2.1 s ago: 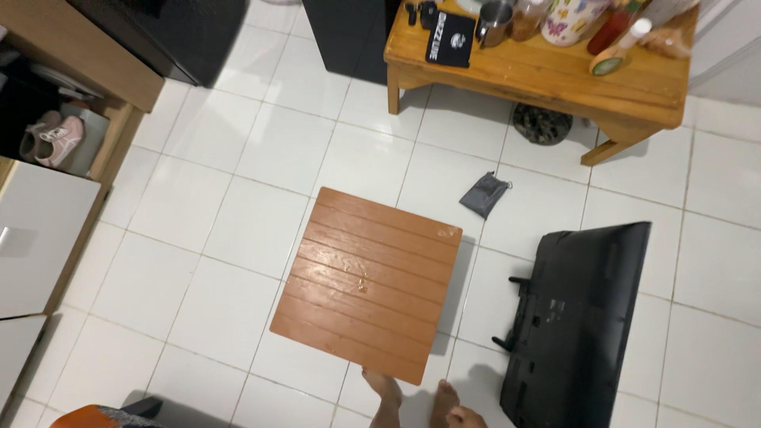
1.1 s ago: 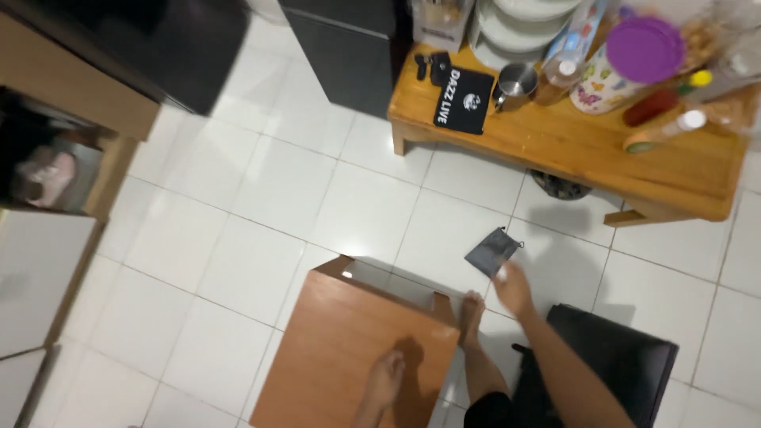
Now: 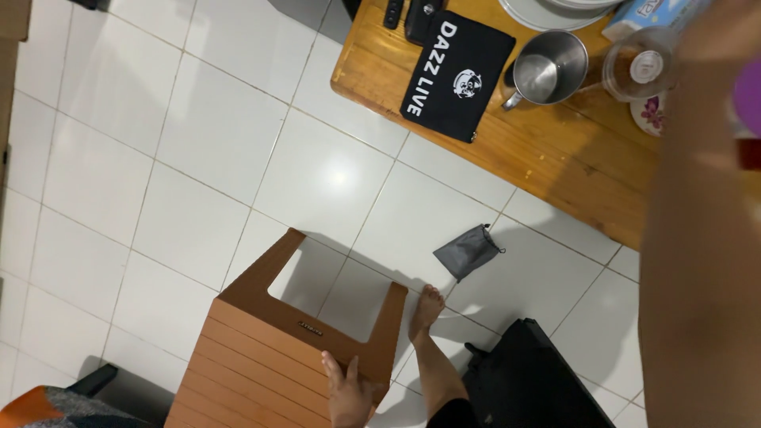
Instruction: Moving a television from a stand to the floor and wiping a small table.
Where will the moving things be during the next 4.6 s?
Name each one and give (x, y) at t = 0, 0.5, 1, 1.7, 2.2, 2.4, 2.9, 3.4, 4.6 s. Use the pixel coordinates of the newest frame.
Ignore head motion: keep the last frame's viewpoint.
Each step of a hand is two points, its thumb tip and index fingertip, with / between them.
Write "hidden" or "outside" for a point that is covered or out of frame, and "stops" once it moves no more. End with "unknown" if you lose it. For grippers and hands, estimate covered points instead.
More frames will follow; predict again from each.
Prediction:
small brown slatted table: (279, 363) (279, 363) (279, 363) (279, 363) (279, 363) (279, 363) (279, 363) (279, 363) (255, 386)
crumpled white tissue: hidden outside (335, 394) (272, 315) (322, 417) (290, 406) (286, 427) (222, 322) (329, 396)
left hand: (364, 380)/(354, 356) (343, 412)/(361, 400) outside/(344, 427) outside outside outside/(325, 423) outside/(321, 426) outside outside/(313, 427)
right hand: (630, 65)/(626, 56) outside (340, 404)/(337, 399) (279, 324)/(270, 318) (338, 418)/(321, 421) (306, 406)/(294, 409) outside (216, 330)/(228, 324) (340, 402)/(332, 397)

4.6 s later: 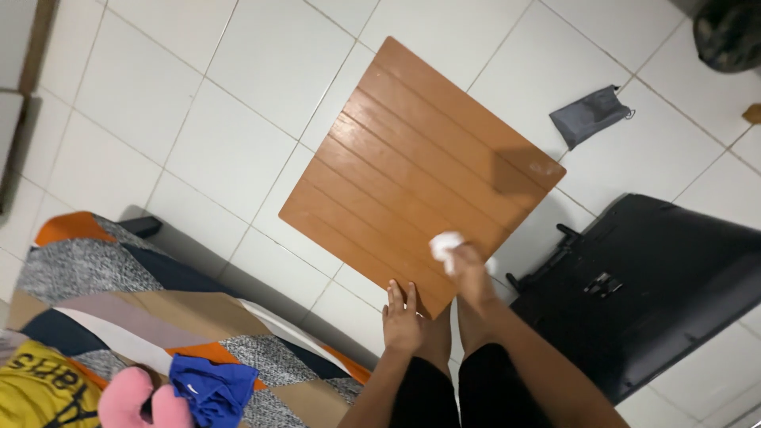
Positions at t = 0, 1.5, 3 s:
black flat-screen television: (642, 291) (642, 291) (732, 264)
small brown slatted table: (419, 176) (416, 172) (375, 163)
crumpled white tissue: (446, 248) (417, 223) (409, 246)
left hand: (419, 315)/(409, 282) (381, 273)/(387, 239) (470, 295)/(457, 272)
right hand: (453, 260)/(447, 252) (413, 260)/(422, 244) (667, 343)/(664, 336)

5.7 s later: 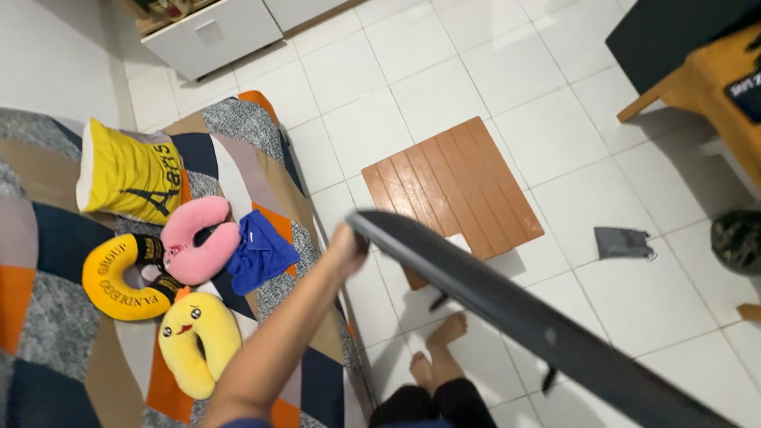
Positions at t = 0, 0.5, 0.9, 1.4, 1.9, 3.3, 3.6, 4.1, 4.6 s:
black flat-screen television: (541, 327) (483, 236) (446, 202) (420, 160) (407, 144) (412, 136) (405, 131) (374, 92) (348, 114)
left hand: (363, 213)/(375, 214) (316, 57)/(337, 68) (354, 20)/(365, 31) (365, 3)/(372, 10) outside outside outside (347, 181)/(347, 163) (374, 240)/(377, 233)

